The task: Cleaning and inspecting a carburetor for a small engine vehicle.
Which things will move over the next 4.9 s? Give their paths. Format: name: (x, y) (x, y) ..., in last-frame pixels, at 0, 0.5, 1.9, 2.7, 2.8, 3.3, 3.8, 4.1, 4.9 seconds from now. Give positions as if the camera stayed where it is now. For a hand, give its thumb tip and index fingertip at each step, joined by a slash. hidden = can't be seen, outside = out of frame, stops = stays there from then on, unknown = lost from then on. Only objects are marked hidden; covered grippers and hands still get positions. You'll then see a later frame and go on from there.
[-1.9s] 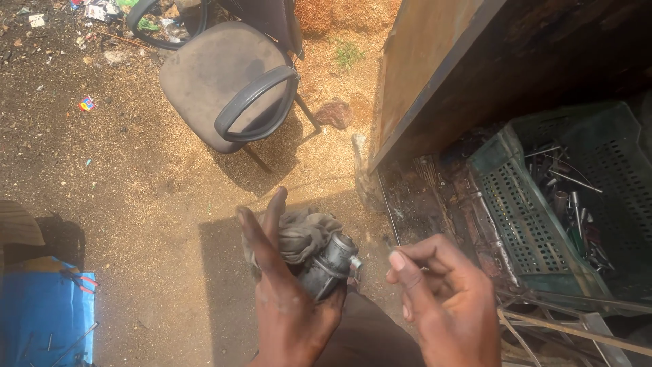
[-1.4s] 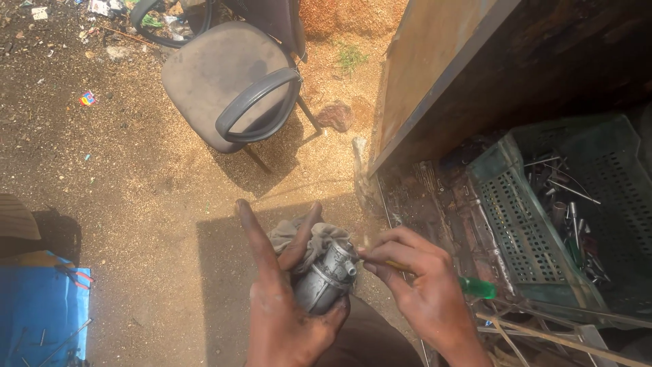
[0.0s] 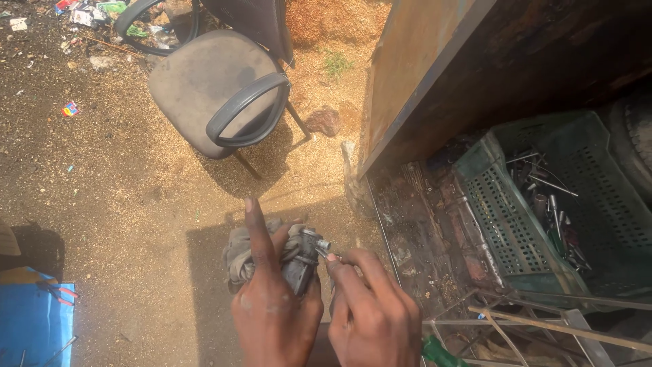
silver carburetor with copper-coloured hose: (302, 261) (219, 293) outside hidden hidden outside outside outside outside
grey cloth rag: (250, 255) (183, 274) outside hidden hidden outside outside outside outside
green-handled screwdriver: (433, 349) (329, 284) outside outside outside outside (14, 261) outside outside
left hand: (316, 270)/(236, 210) (245, 296)/(140, 243) outside unknown
right hand: (350, 280)/(341, 258) (323, 259)/(320, 253) outside outside outside outside/(46, 297) (61, 244)/(68, 241) outside outside

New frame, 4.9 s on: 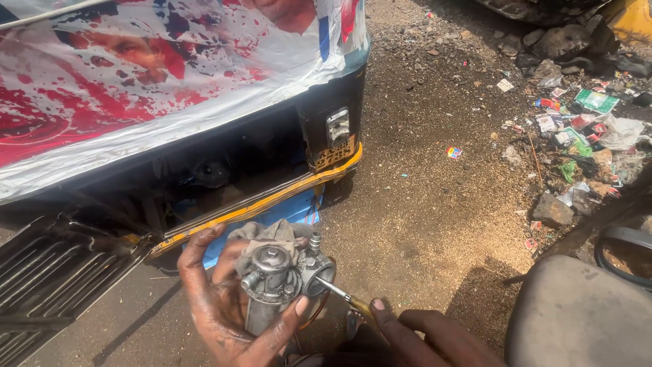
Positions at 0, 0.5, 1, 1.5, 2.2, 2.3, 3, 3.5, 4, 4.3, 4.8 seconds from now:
silver carburetor with copper-coloured hose: (283, 283) (234, 295) (212, 293) (251, 278) (249, 272) (253, 269) (242, 264) (235, 261) (242, 255) (246, 260) (240, 260)
grey cloth rag: (270, 236) (253, 249) (224, 255) (250, 246) (262, 267) (265, 261) (319, 239) (280, 254) (274, 255) (272, 265) (295, 253)
green-handled screwdriver: (363, 308) (369, 306) (359, 286) (343, 227) (296, 241) stops
left hand: (299, 296)/(213, 221) (230, 301)/(198, 234) (197, 296)/(194, 233) (244, 285)/(234, 262) (242, 279)/(247, 257) (251, 275)/(250, 253) (247, 271)/(244, 250) (241, 263)/(228, 248) (253, 264)/(241, 247) (255, 262)/(241, 245) (240, 261)/(235, 247)
right hand: (393, 345)/(376, 314) (390, 321)/(388, 292) (369, 297)/(366, 286) (331, 225)/(327, 225) (269, 271)/(264, 269) (270, 272)/(262, 270) (336, 237)/(331, 227) (276, 262)/(277, 251) (279, 273)/(275, 265) (268, 272)/(268, 258) (297, 256)/(305, 251)

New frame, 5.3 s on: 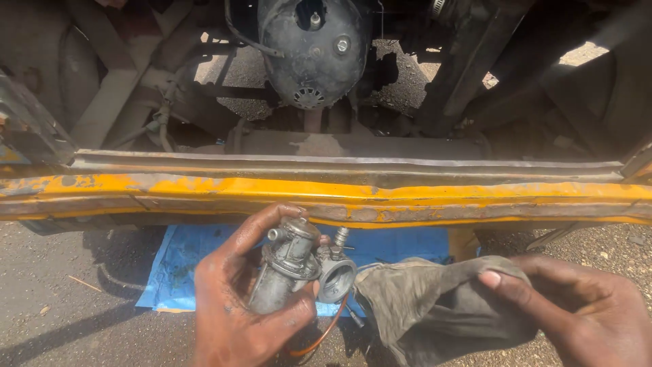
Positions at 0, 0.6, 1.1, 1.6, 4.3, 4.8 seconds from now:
silver carburetor with copper-coloured hose: (295, 271) (357, 340) (303, 298) (303, 302) hidden hidden
grey cloth rag: (438, 306) (465, 338) outside (400, 332) hidden hidden
left hand: (302, 290)/(292, 211) outside/(386, 325) (312, 297)/(297, 256) (296, 295)/(309, 253) unknown
right hand: (490, 280)/(491, 279) (485, 279)/(468, 266) outside (355, 328)/(341, 327) unknown

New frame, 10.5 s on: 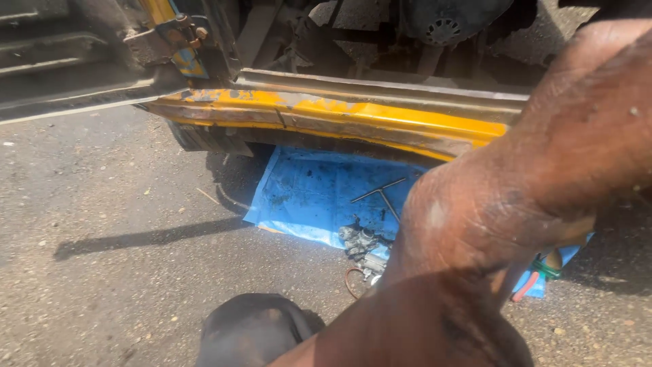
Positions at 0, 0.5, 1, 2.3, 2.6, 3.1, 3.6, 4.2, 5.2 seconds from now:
dark grey carburetor with lever linkage: (359, 241) (359, 241) (345, 231) (383, 247) (387, 234) (427, 226) (434, 225) (433, 239) (475, 258)

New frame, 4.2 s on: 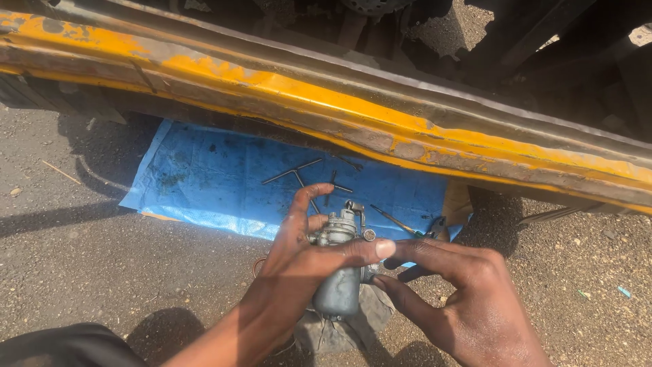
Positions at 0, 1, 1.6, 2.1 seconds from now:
dark grey carburetor with lever linkage: (341, 263) (372, 294) (383, 297) (376, 278)
left hand: (369, 246)/(327, 198) (387, 361)/(331, 204) (404, 365)/(361, 217) (365, 301)/(313, 187)
right hand: (383, 292)/(379, 260) (394, 327)/(398, 268) (374, 315)/(405, 274) (379, 269)/(374, 265)

